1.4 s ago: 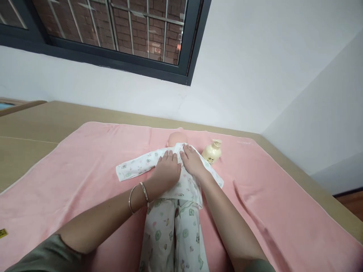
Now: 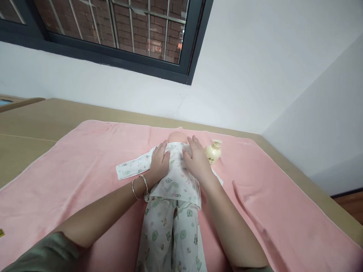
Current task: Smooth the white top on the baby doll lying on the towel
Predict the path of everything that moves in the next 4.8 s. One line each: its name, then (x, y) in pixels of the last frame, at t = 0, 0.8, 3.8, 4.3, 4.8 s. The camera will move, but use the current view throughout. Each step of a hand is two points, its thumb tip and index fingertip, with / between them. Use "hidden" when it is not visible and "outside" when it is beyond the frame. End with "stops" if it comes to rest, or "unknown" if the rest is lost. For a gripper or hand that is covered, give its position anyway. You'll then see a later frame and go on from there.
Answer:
baby doll in white printed top and pants: (175, 187) (173, 188) (162, 181) (162, 181) (175, 188)
left hand: (168, 151)/(168, 141) (167, 150)/(169, 142) (159, 176)/(173, 158) (184, 164)/(192, 153) (173, 148)/(176, 146)
right hand: (183, 149)/(186, 138) (174, 156)/(175, 145) (120, 258)/(159, 182) (172, 181)/(181, 144) (172, 155)/(167, 148)

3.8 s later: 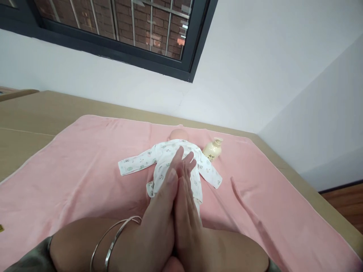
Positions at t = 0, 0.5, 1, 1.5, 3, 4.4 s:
baby doll in white printed top and pants: (174, 175) (174, 175) (178, 184) stops
left hand: (169, 172)/(180, 155) (191, 161)/(197, 150) (176, 145)/(179, 143) (171, 145)/(174, 142) (177, 151)/(176, 149) (178, 157)/(178, 151)
right hand: (133, 247)/(170, 177) (181, 177)/(189, 142) (175, 152)/(169, 145) (173, 158)/(171, 147) (180, 153)/(183, 150) (182, 152)/(183, 145)

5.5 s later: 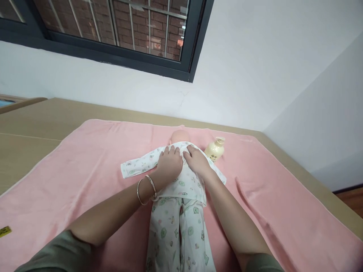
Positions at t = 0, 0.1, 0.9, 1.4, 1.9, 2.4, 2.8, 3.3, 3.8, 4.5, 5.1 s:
left hand: (179, 156)/(178, 148) (180, 156)/(180, 150) (179, 154)/(176, 148) (178, 153)/(175, 151) (178, 149)/(173, 146) (179, 153)/(174, 152) (179, 151)/(173, 152) (180, 151)/(174, 152) (179, 153)/(175, 154) (172, 142)/(173, 143) (133, 134)/(124, 130)
right hand: (185, 150)/(184, 149) (185, 150)/(184, 149) (182, 152)/(185, 144) (183, 156)/(181, 155) (182, 155)/(185, 148) (185, 150)/(186, 151) (184, 151)/(184, 152) (184, 150)/(186, 150) (185, 152)/(186, 155) (175, 156)/(177, 145) (171, 162)/(172, 150)

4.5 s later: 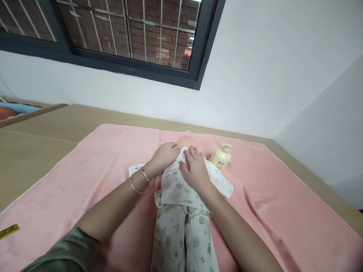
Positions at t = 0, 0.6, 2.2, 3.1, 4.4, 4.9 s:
baby doll in white printed top and pants: (181, 192) (184, 193) (184, 187) (179, 193) (188, 196) (188, 196)
left hand: (178, 147)/(179, 148) (141, 139)/(133, 135) unknown
right hand: (181, 161)/(183, 151) (177, 167)/(178, 155) (188, 144)/(186, 145) (185, 141)/(186, 145) (207, 155)/(211, 140) (220, 148)/(219, 141)

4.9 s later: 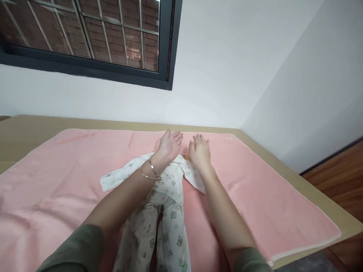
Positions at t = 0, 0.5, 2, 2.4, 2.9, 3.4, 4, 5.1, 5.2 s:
baby doll in white printed top and pants: (166, 190) (166, 190) (160, 191) (159, 190) (154, 194) (155, 197) (158, 198) stops
right hand: (192, 142)/(191, 136) (131, 155)/(141, 134) (169, 154)/(171, 157) (175, 145)/(172, 148) (147, 171)/(149, 171) (148, 199)/(148, 199) (154, 165)/(154, 154) (152, 168)/(145, 162) (157, 160)/(155, 153)

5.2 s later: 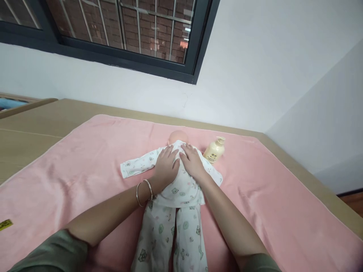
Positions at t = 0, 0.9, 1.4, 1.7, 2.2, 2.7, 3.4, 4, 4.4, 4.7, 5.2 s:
left hand: (176, 157)/(178, 149) (174, 155)/(177, 148) (176, 155)/(176, 148) (176, 158)/(175, 149) (174, 152)/(174, 152) (175, 154)/(174, 149) (177, 159)/(178, 153) (178, 160)/(179, 151) (175, 148)/(172, 150) (177, 154)/(175, 152) (177, 153)/(173, 150)
right hand: (179, 154)/(176, 147) (176, 157)/(175, 149) (180, 157)/(183, 148) (182, 152)/(182, 145) (178, 158)/(178, 149) (180, 153)/(184, 145) (183, 153)/(185, 146) (182, 151)/(186, 144) (183, 153)/(183, 155) (184, 148)/(186, 146) (180, 151)/(186, 149)

